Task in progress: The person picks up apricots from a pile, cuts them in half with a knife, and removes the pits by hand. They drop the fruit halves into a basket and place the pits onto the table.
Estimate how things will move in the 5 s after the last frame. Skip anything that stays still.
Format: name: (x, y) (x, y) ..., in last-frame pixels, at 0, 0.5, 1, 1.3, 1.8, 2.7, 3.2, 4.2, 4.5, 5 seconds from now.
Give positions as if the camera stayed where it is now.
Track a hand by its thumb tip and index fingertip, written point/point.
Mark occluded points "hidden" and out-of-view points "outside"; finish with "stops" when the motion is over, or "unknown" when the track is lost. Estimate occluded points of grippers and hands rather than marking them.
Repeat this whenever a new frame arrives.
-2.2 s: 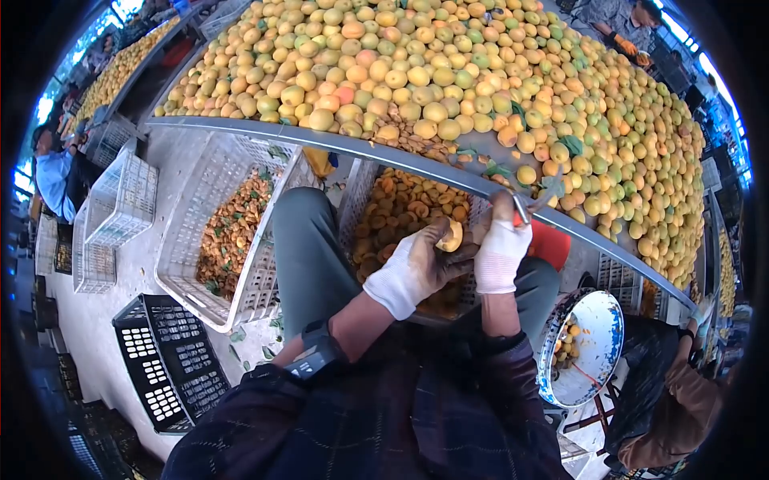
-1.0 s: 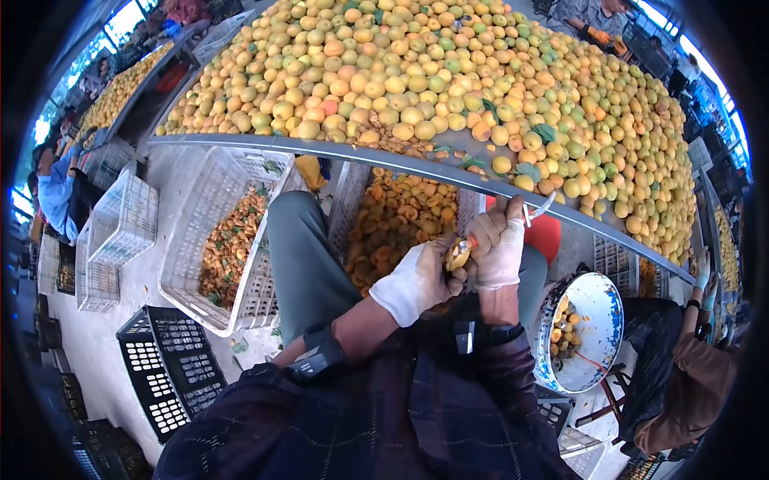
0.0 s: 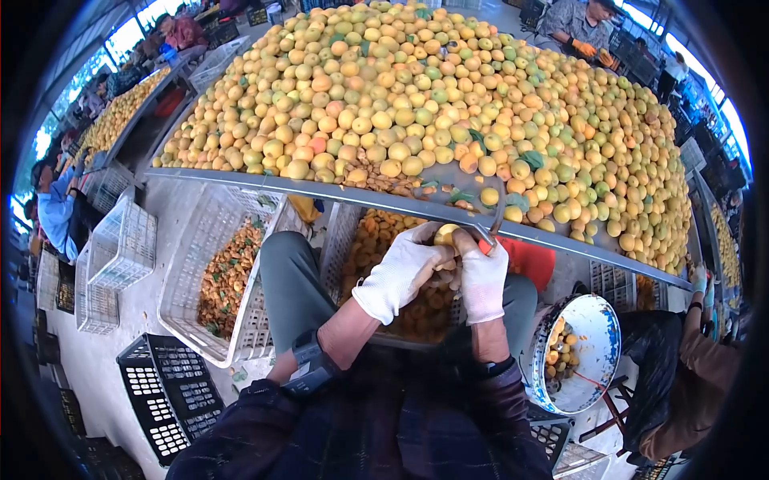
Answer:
curved knife with red handle: (487, 241) (467, 213) (497, 264) (526, 275) (519, 235) (476, 285) (479, 291) (481, 303) (482, 319) (482, 326)
yellow-orange apricot: (447, 236) (448, 213) hidden hidden hidden hidden hidden hidden hidden hidden
yellow apricot: hidden hidden hidden (499, 144) (492, 218) (461, 250) (466, 258) (481, 279) (477, 297) (463, 306)
left hand: (456, 253)/(459, 231) (443, 210)/(446, 204) (448, 170)/(445, 160) (528, 178)/(515, 159) (485, 211)/(493, 205) (439, 243)/(466, 250) (447, 250)/(475, 260) (467, 284)/(488, 267) (471, 305)/(481, 285) (459, 327)/(476, 294)
right hand: (458, 234)/(455, 232) (457, 202)/(471, 199) (473, 260)/(472, 249) (507, 269)/(502, 259) (491, 235)/(502, 207) (460, 296)/(470, 283) (465, 299)/(476, 286) (481, 305)/(468, 293) (475, 322)/(466, 312) (472, 336)/(473, 323)

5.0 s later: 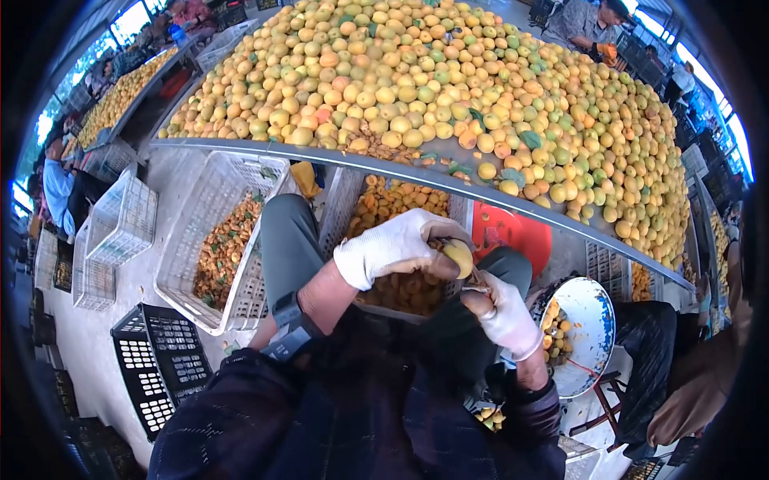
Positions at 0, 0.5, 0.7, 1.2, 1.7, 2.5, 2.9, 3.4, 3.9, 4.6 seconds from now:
curved knife with red handle: (476, 286) (573, 230) (536, 224) (546, 220) (518, 211) (516, 208) (515, 208) (459, 226) (447, 254) (553, 255)
yellow apricot: (457, 259) (463, 265) (458, 261) (454, 259) (442, 246) (439, 230) (415, 222) (439, 223) (426, 244) hidden
left hand: (453, 278)/(470, 250) (455, 236)/(476, 256) (453, 230)/(471, 246) (442, 232)/(466, 250) (435, 226)/(447, 224) (430, 216)/(440, 225) (417, 227)/(423, 220) (430, 228)/(431, 231) (425, 191)/(428, 192) (419, 258)/(420, 246)
right hand: (465, 294)/(467, 283) (591, 221)/(551, 199) (550, 222)/(508, 203) (562, 211)/(518, 192) (505, 191)/(484, 196) (500, 184)/(485, 176) (494, 193)/(478, 188) (440, 221)/(448, 225) (423, 244)/(425, 242) (537, 241)/(529, 238)

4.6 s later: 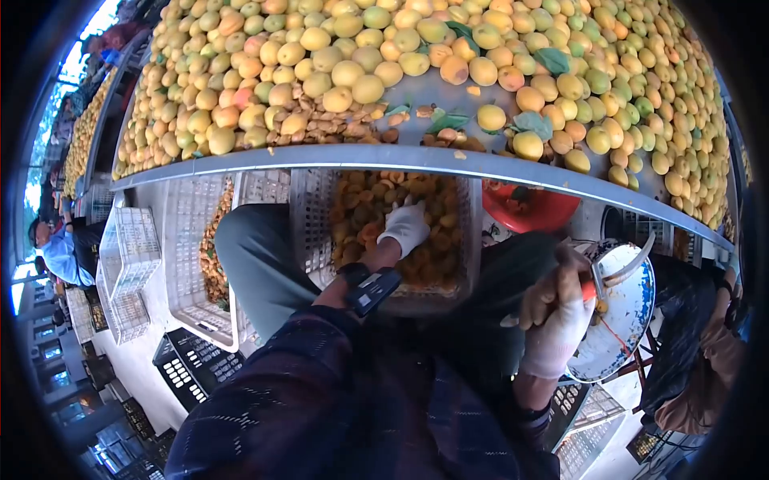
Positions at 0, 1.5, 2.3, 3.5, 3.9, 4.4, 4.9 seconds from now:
curved knife with red handle: (592, 287) (580, 259) (577, 248) (471, 279) (480, 292) (496, 303) (486, 314)
orange apricot: hidden (476, 37) (506, 221) (452, 219) (457, 227) (489, 274) (469, 292)
left hand: (422, 225)/(422, 206) (502, 88)/(514, 62) (480, 248)/(490, 186) (405, 213)/(468, 201) (419, 227)/(472, 211) (462, 280)/(500, 242) (464, 319)/(495, 269)
right hand: (572, 265)/(561, 247) (551, 243)/(547, 227) (538, 232)/(505, 219) (449, 301)/(471, 274) (457, 310)/(475, 289) (478, 315)/(493, 292) (476, 330)/(467, 294)

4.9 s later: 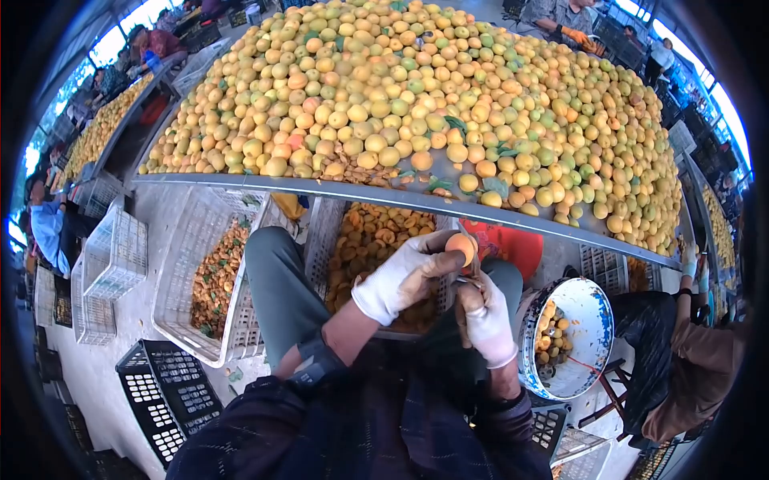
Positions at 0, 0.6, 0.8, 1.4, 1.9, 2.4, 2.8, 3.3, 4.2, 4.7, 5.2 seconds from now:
curved knife with red handle: (470, 278) (464, 296) (468, 294) (528, 235) (493, 222) (483, 207) (474, 209) (436, 227) (436, 261) (488, 206) (472, 250)
orange apricot: (460, 250) (439, 268) (433, 273) (447, 271) (425, 261) (417, 240) (415, 246) (403, 238) hidden hidden hidden
orange apricot: (422, 160) (422, 160) (422, 160) (422, 160) (422, 160) (422, 160) (422, 160) (422, 160) (422, 160) (460, 190) (422, 218)
left hand: (460, 256)/(473, 243) (433, 290)/(445, 266) (429, 295)/(439, 268) (433, 245)/(456, 259) (409, 222)/(430, 230) (405, 220)/(424, 233) (404, 232)/(416, 239) (405, 243)/(409, 227) (403, 163)/(399, 139) (451, 209)/(457, 169) (401, 212)/(428, 208)
right hand: (466, 280)/(456, 274) (454, 305)/(456, 298) (466, 304)/(468, 297) (520, 211)/(499, 199) (481, 205)/(453, 204) (456, 179)/(450, 178) (448, 186)/(441, 193) (418, 217)/(421, 212) (415, 260)/(424, 246) (464, 205)/(460, 208) (448, 259)/(463, 229)

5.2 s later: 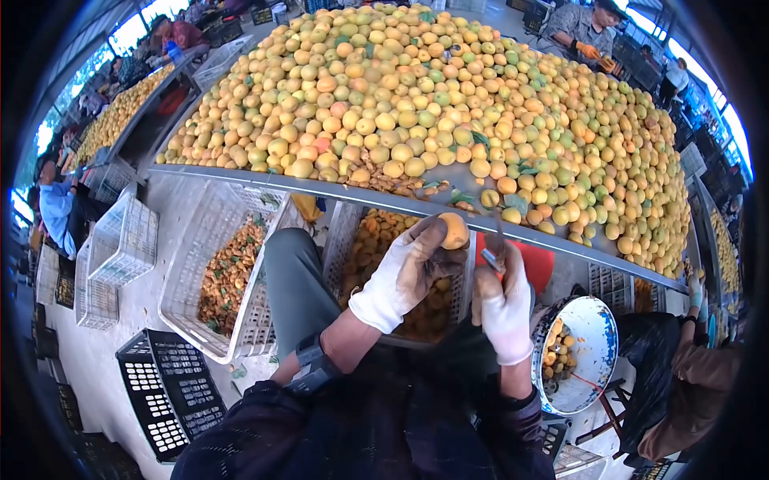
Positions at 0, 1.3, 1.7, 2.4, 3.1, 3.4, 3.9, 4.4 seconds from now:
curved knife with red handle: (496, 264) (475, 300) (481, 301) (578, 266) (550, 243) (527, 238) (514, 234) (512, 234)
orange apricot: (452, 230) (465, 278) (470, 280) (468, 295) (470, 277) (453, 274) (431, 267) (441, 252)
left hand: (435, 224)/(457, 222) (472, 292)/(477, 271) (471, 293)/(483, 274) (458, 266)/(484, 287) (463, 261)/(480, 258) (450, 257)/(460, 249) (408, 235)/(424, 236) (451, 260)/(455, 229)
right hand: (474, 271)/(489, 244) (465, 304)/(461, 299) (476, 301)/(464, 301) (591, 254)/(553, 239) (571, 232)/(537, 219) (518, 216)/(496, 214) (515, 212)/(492, 225) (514, 210)/(492, 211)

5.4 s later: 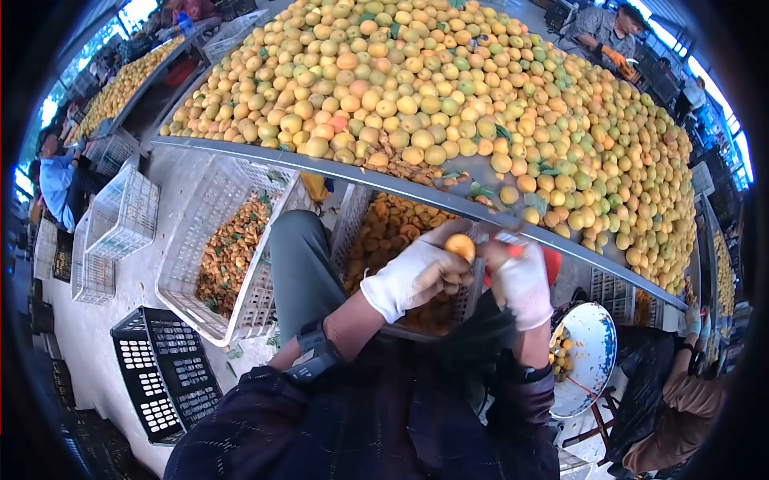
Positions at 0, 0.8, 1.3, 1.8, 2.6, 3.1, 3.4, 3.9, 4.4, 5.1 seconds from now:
curved knife with red handle: (511, 245) (504, 271) (533, 259) (529, 288) (510, 294) (503, 299) (507, 307) (505, 326) (610, 303) (564, 264)
greenish-yellow apricot: hidden (427, 131) (501, 232) (510, 257) (506, 270) (507, 280) (506, 287) (486, 304) (497, 310) (489, 297)
left hand: (463, 260)/(473, 229) (446, 167)/(446, 143) (491, 243)/(497, 203) (499, 264)/(512, 247) (497, 267)/(517, 261) (497, 280)/(510, 268) (504, 299)/(515, 282) (478, 328)/(497, 300) (493, 282)/(508, 300) (492, 284)/(502, 277)
right hand: (494, 241)/(489, 241) (479, 270)/(477, 259) (492, 252)/(504, 220) (492, 283)/(520, 241) (499, 301)/(510, 286) (502, 306)/(496, 296) (501, 311)/(487, 300) (493, 336)/(495, 326) (629, 304)/(603, 267) (585, 250)/(557, 242)

